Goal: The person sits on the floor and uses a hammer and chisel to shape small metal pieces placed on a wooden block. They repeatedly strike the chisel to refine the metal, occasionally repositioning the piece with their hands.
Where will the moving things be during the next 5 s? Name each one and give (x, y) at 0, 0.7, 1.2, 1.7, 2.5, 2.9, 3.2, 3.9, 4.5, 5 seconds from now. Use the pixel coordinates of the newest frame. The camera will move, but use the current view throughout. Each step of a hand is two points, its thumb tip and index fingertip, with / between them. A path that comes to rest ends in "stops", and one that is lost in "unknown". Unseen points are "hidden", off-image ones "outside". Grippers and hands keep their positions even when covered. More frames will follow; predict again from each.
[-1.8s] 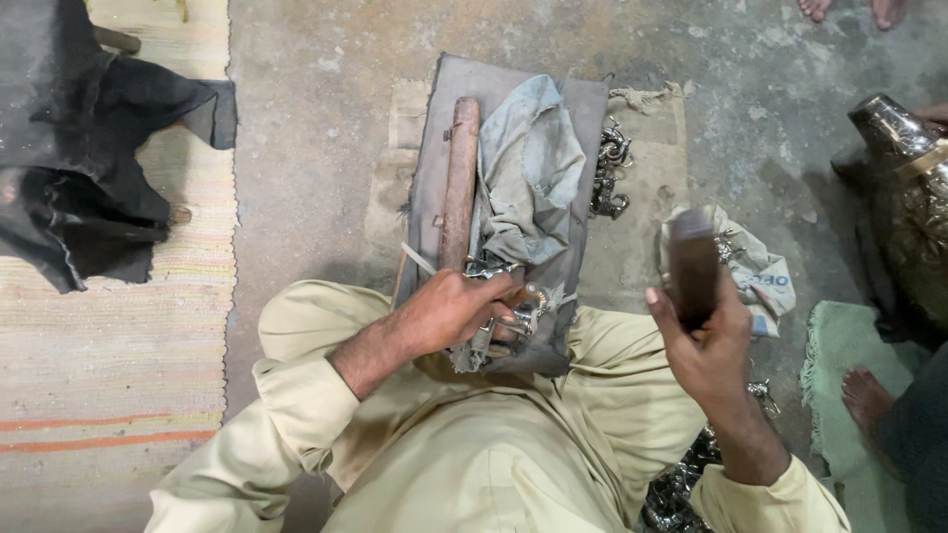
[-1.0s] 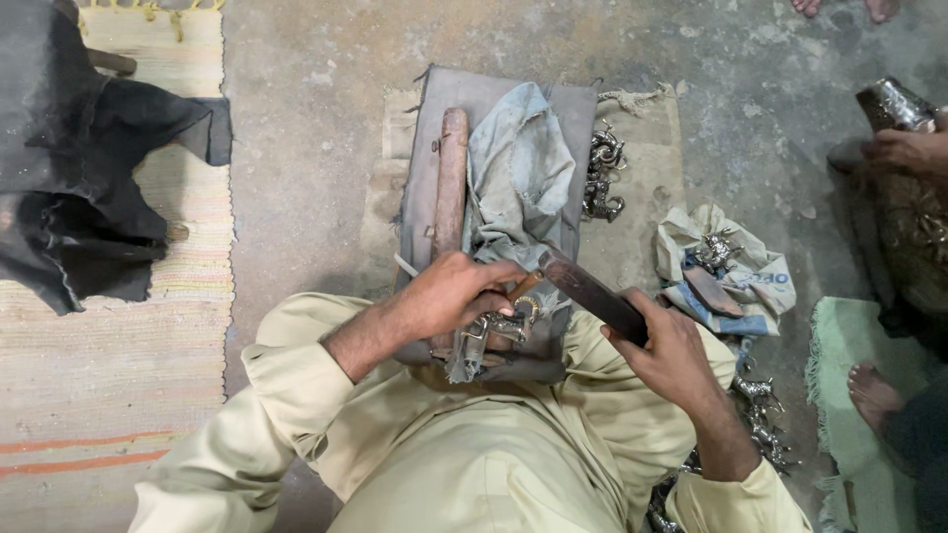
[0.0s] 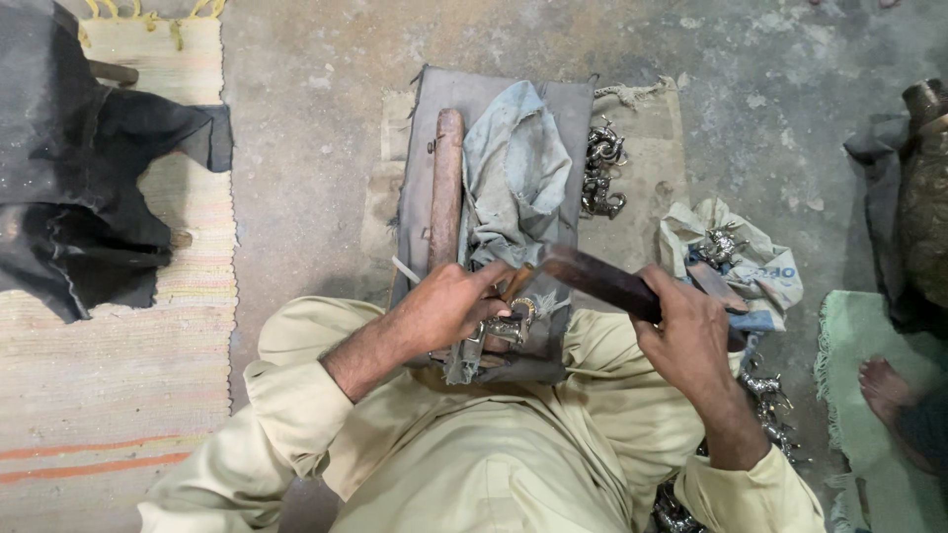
dark wooden mallet bar: (634, 295) (629, 301) (570, 314) (547, 249) (633, 301) (640, 301) (640, 302) (649, 317) (697, 311) (594, 242)
small chisel: (515, 281) (505, 288) (488, 288) (489, 207) (519, 269) (522, 270) (525, 270) (521, 276) (520, 269) (437, 231)
silver metal animal figurine: (505, 326) (505, 326) (513, 324) (508, 266) (494, 249) (494, 249) (494, 249) (494, 249) (494, 249) (502, 259)
left hand: (506, 314)/(509, 275) (500, 313)/(505, 283) (498, 311)/(490, 281) (505, 233)/(496, 206) (510, 287)/(519, 264) (507, 287)/(518, 264) (491, 281)/(522, 265) (489, 284)/(521, 272) (495, 279)/(518, 261) (429, 240)/(436, 222)
right hand: (635, 309)/(644, 287) (621, 324)/(637, 308) (531, 353)/(560, 333) (516, 292)/(554, 267) (643, 318)/(638, 279) (650, 319)/(651, 287) (654, 314)/(662, 285) (656, 317)/(662, 294) (665, 308)/(701, 301) (563, 274)/(578, 263)

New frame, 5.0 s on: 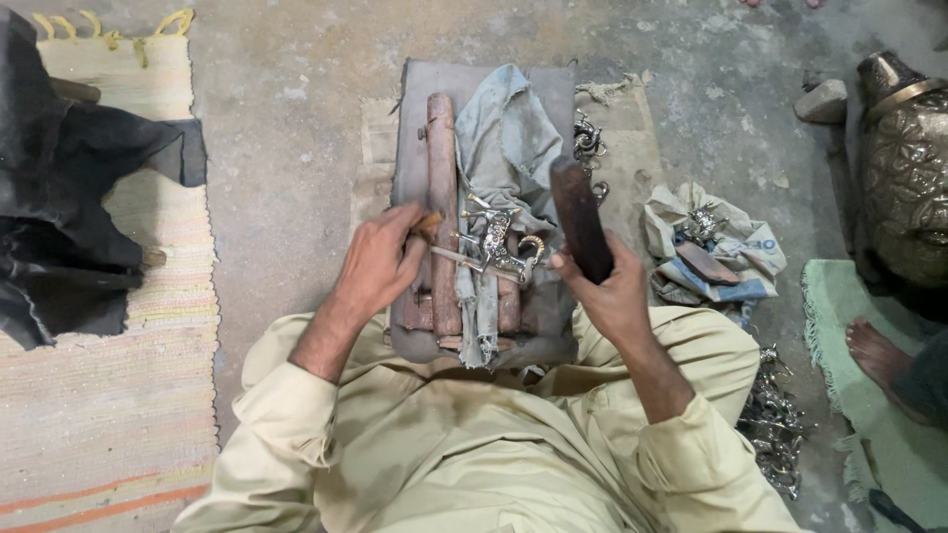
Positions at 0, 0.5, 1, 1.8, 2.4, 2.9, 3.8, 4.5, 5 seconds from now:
dark wooden mallet bar: (584, 225) (531, 210) (541, 218) (533, 209) (524, 213) (576, 233) (599, 301) (634, 322) (634, 317)
small chisel: (427, 227) (461, 306) (498, 309) (426, 217) (422, 212) (387, 223) (505, 262) hidden hidden
pale holding strap: (474, 264) (499, 289) (524, 280) (487, 231) (483, 230) (486, 238) stops
left hand: (420, 236)/(425, 218) (467, 318)/(464, 298) (503, 305)/(509, 290) (437, 222)/(432, 218) (447, 217)/(435, 199) (393, 236)/(401, 217) (497, 280)/(506, 254) (466, 294)/(494, 275) (466, 294)/(493, 277)
right hand: (556, 259)/(570, 248) (518, 245)/(536, 241) (524, 250)/(534, 242) (515, 245)/(531, 251) (513, 246)/(529, 236) (553, 249)/(556, 253) (582, 334)/(591, 310) (635, 324)/(629, 291) (637, 325)/(635, 295)

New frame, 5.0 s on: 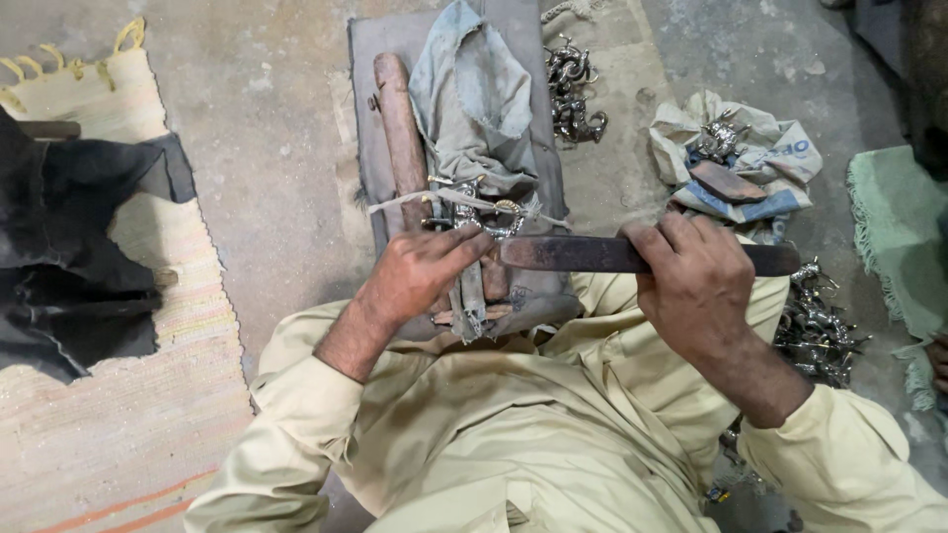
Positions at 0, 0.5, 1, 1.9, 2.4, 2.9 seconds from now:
dark wooden mallet bar: (640, 256) (632, 260) (611, 226) (631, 266) (639, 252) (634, 248)
small chisel: hidden (489, 241) (488, 218) hidden hidden (476, 228)
left hand: (460, 260)/(484, 239) (458, 259)/(487, 234) (479, 236)/(484, 209) (454, 265)/(484, 243) (454, 256)/(484, 233) (455, 229)/(469, 206)
right hand: (646, 263)/(638, 232) (639, 273)/(630, 232) (599, 251)/(626, 220) (625, 254)/(617, 230) (646, 253)/(637, 224) (637, 263)/(629, 221)

